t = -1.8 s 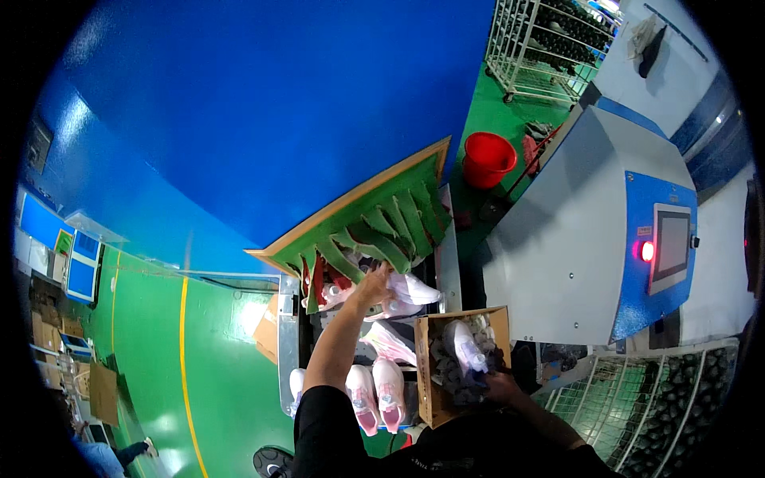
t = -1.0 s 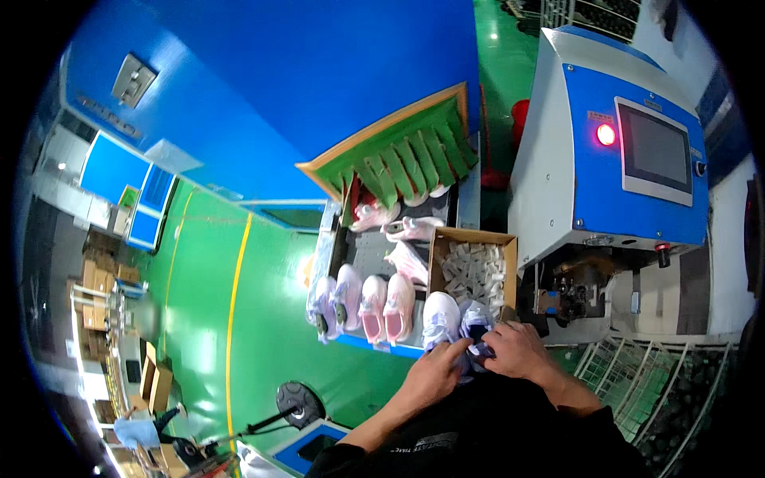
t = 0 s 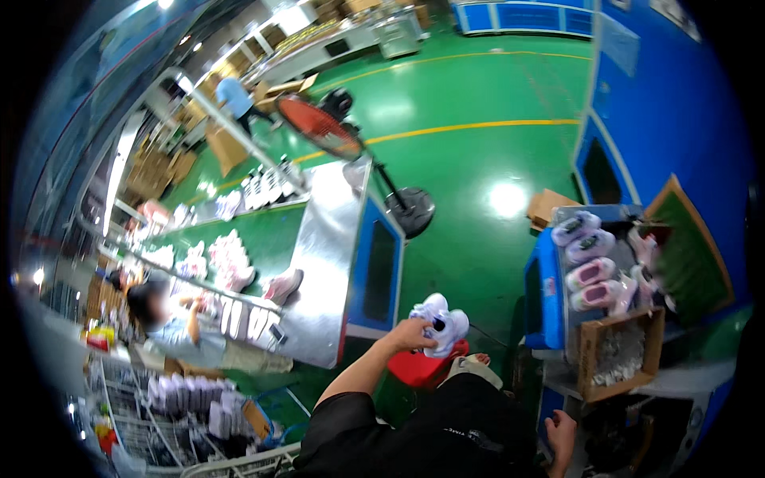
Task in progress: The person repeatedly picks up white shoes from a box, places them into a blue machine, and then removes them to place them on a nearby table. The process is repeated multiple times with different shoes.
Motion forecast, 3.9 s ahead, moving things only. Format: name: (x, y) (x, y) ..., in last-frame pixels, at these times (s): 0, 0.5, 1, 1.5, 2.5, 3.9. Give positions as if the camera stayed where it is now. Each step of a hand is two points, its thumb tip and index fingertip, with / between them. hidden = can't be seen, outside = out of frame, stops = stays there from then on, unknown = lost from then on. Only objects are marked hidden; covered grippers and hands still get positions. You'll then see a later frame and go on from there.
lavender sneaker: (427, 314) (312, 295) (264, 254) stops
lavender sneaker: (447, 332) (335, 304) (277, 262) stops
pink and white sneaker: (591, 274) (591, 274) (591, 274) (591, 274) (593, 271) (282, 242)
pink and white sneaker: (595, 295) (595, 295) (595, 295) (595, 295) (600, 294) (300, 258)
left hand: (436, 346)/(431, 333) (328, 325)/(319, 319) (275, 278)/(270, 279) (338, 292)/(324, 286) (586, 301)/(580, 295) (356, 303)/(352, 299)
right hand: (548, 421)/(557, 412) (512, 374)/(516, 365) (514, 378)/(523, 369) (494, 408)/(502, 404) (601, 448)/(606, 445) (522, 398)/(527, 388)

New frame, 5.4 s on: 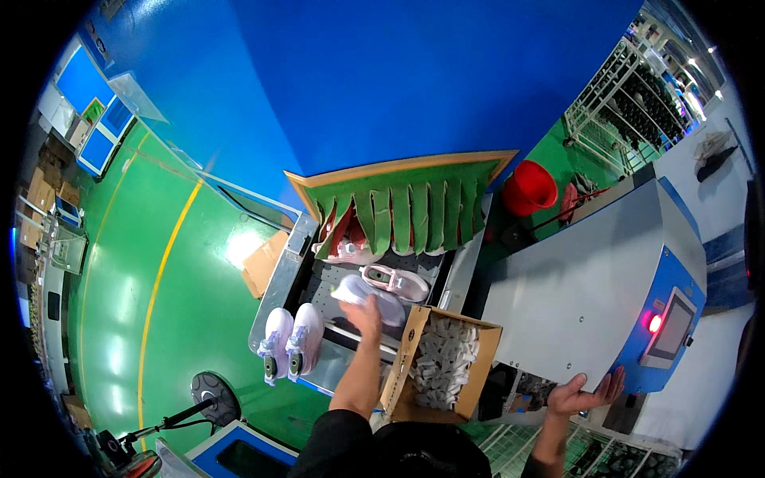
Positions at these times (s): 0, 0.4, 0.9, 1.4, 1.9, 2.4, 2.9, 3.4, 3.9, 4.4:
pink and white sneaker: (371, 300) (408, 355) (523, 451) (556, 458) (555, 407) (559, 396) (557, 414) (533, 433) (508, 450) (465, 422)
small white foam insert: hidden hidden hidden (530, 447) (517, 414) hidden hidden hidden hidden hidden
left hand: (372, 295)/(341, 297) (410, 344)/(379, 314) (494, 415)/(497, 412) (527, 451)/(525, 443) (521, 414)/(518, 413) (449, 393)/(436, 382) (491, 423)/(483, 420) (553, 410)/(554, 403) (512, 421)/(501, 424) (476, 411)/(467, 410)
right hand: (588, 375)/(612, 370) (515, 418)/(544, 399) (508, 458)/(535, 401) (552, 454)/(553, 435) (542, 409)/(572, 380) (535, 398)/(565, 378) (534, 409)/(565, 399) (523, 406)/(538, 398) (494, 460)/(518, 449) (524, 409)/(536, 391)

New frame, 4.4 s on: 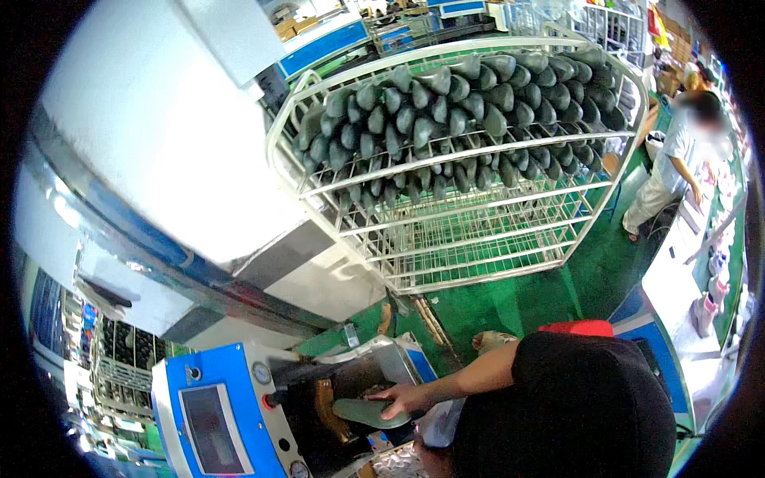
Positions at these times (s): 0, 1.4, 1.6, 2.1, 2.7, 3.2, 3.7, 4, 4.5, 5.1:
pink and white sneaker: (441, 422) (512, 381) (488, 385) outside outside outside stops
pink and white sneaker: outside outside outside outside outside outside outside outside (431, 443) (420, 384)
left hand: (425, 423)/(434, 417) (512, 395)/(519, 397) (486, 393)/(490, 396) outside outside outside outside outside (446, 471)/(458, 446) (404, 417)/(409, 412)
right hand: (383, 418)/(367, 401) (423, 221)/(417, 211) (413, 203)/(412, 193) (437, 299)/(435, 293) (288, 461)/(265, 457) (303, 456)/(273, 439) (306, 472)/(277, 467) (306, 472)/(280, 468) (433, 430)/(405, 453) (424, 380)/(385, 380)

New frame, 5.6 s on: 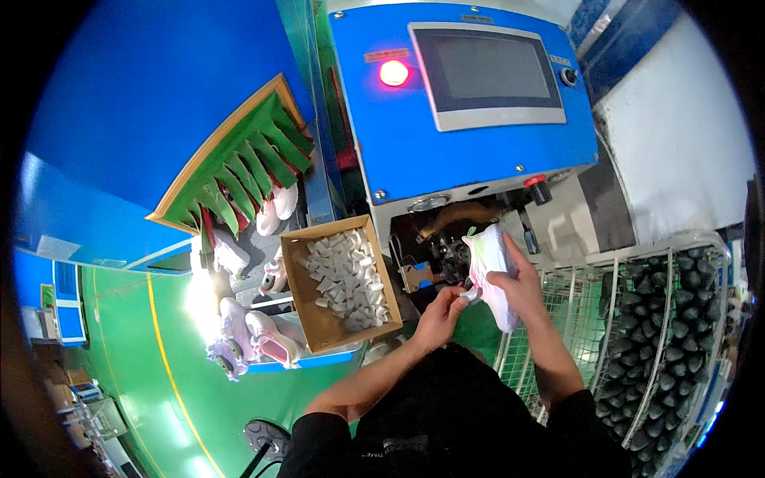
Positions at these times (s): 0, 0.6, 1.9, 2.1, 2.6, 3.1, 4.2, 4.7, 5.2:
pink and white sneaker: (274, 339) (274, 339) (274, 339) (274, 339) (274, 339) (274, 339) outside outside hidden
pink and white sneaker: (493, 276) (466, 249) (474, 341) (514, 337) (522, 337) (302, 381) outside outside hidden
dark green shoe last: hidden hidden (496, 310) (562, 331) hidden hidden hidden hidden hidden
small white foam insert: (467, 295) (390, 297) hidden hidden hidden hidden hidden hidden hidden
left hand: (464, 299)/(463, 296) (386, 301)/(387, 306) (406, 324)/(413, 326) (430, 333)/(431, 334) (449, 358)/(440, 355) (308, 382)/(304, 364) outside (302, 370)/(296, 365) (297, 278)/(290, 271)
right hand: (492, 276)/(504, 236) (469, 258)/(477, 219) (497, 337)/(505, 307) (547, 347)/(563, 335) (566, 342)/(569, 345) (523, 333)/(515, 337) (443, 300)/(445, 297) (424, 308)/(425, 304) (406, 225)/(407, 186)

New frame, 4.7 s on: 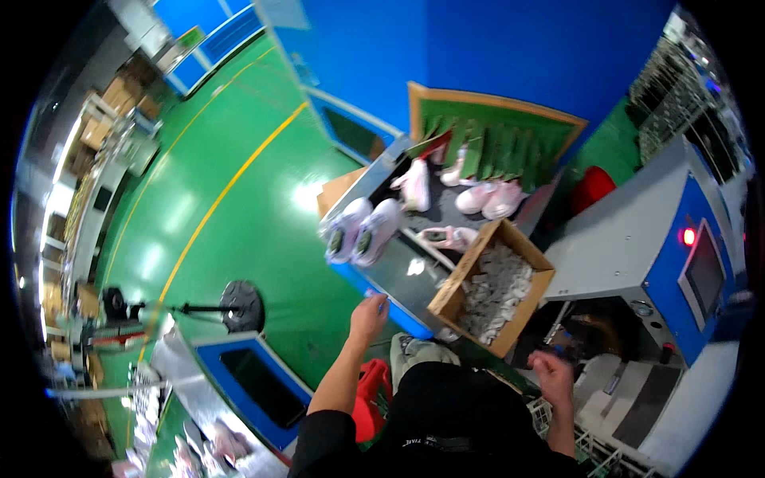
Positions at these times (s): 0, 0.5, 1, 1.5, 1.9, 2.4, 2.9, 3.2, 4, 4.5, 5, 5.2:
pink and white sneaker: (448, 238) (458, 236) (486, 281) (552, 378) (571, 407) (592, 358) (562, 389) (563, 403) (584, 362) (593, 360) (521, 414) (501, 390)
left hand: (386, 306)/(384, 297) (454, 242)/(454, 232) (469, 254)/(477, 275) (541, 344)/(538, 347) (549, 401)/(552, 390) (544, 383)/(553, 373) (544, 384)/(544, 379) (550, 402)/(554, 390) (517, 368)/(514, 364) (526, 363)/(519, 364) (525, 383)/(518, 395) (513, 375)/(508, 378)
right hand: (542, 361)/(540, 358) (638, 301)/(654, 281) (557, 318)/(577, 298) (543, 395)/(563, 356) (572, 409)/(584, 390) (574, 367)/(603, 343) (573, 387)/(568, 375) (564, 407)/(561, 389) (570, 364)/(600, 344) (576, 362)/(606, 352) (540, 405)/(560, 394) (569, 368)/(569, 361)

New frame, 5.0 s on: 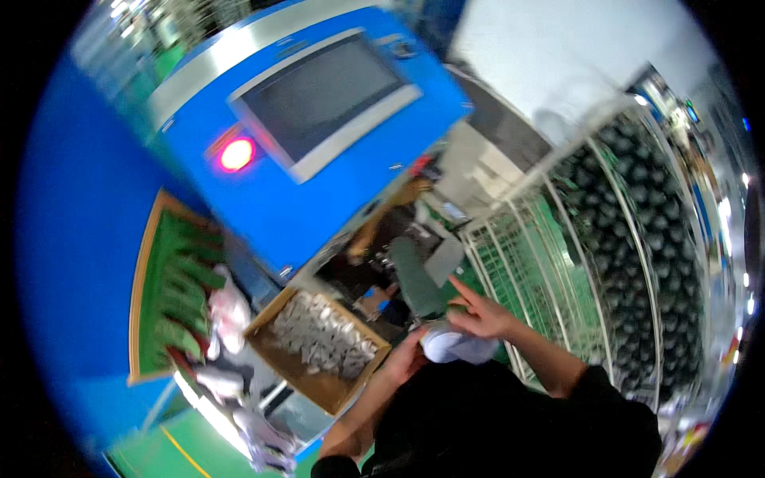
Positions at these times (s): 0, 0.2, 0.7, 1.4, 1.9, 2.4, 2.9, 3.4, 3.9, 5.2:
pink and white sneaker: (457, 343) (428, 350) (438, 346) (462, 342) (281, 413) (297, 414) stops
pink and white sneaker: (220, 381) (220, 381) (220, 381) (220, 381) (220, 381) (216, 377) (232, 382) (235, 367) (249, 373) (443, 258)
dark green shoe last: (416, 278) (414, 278) (556, 293) hidden hidden hidden hidden hidden hidden hidden
left hand: (425, 326)/(439, 327) (413, 336)/(419, 333) (413, 344)/(414, 341) (449, 357)/(441, 359) (314, 422)/(314, 426) (236, 375)/(231, 377) (218, 378)/(219, 378) (242, 364)/(228, 369) (271, 405)/(248, 397) (434, 297)/(433, 295)
right hand: (451, 327)/(448, 288) (416, 283)/(414, 264) (546, 312)/(553, 296) (550, 310)/(551, 310) (442, 261)/(434, 248) (321, 258)/(315, 230) (332, 260)/(327, 240) (333, 265)/(321, 238) (324, 354)/(313, 350) (443, 269)/(432, 223)

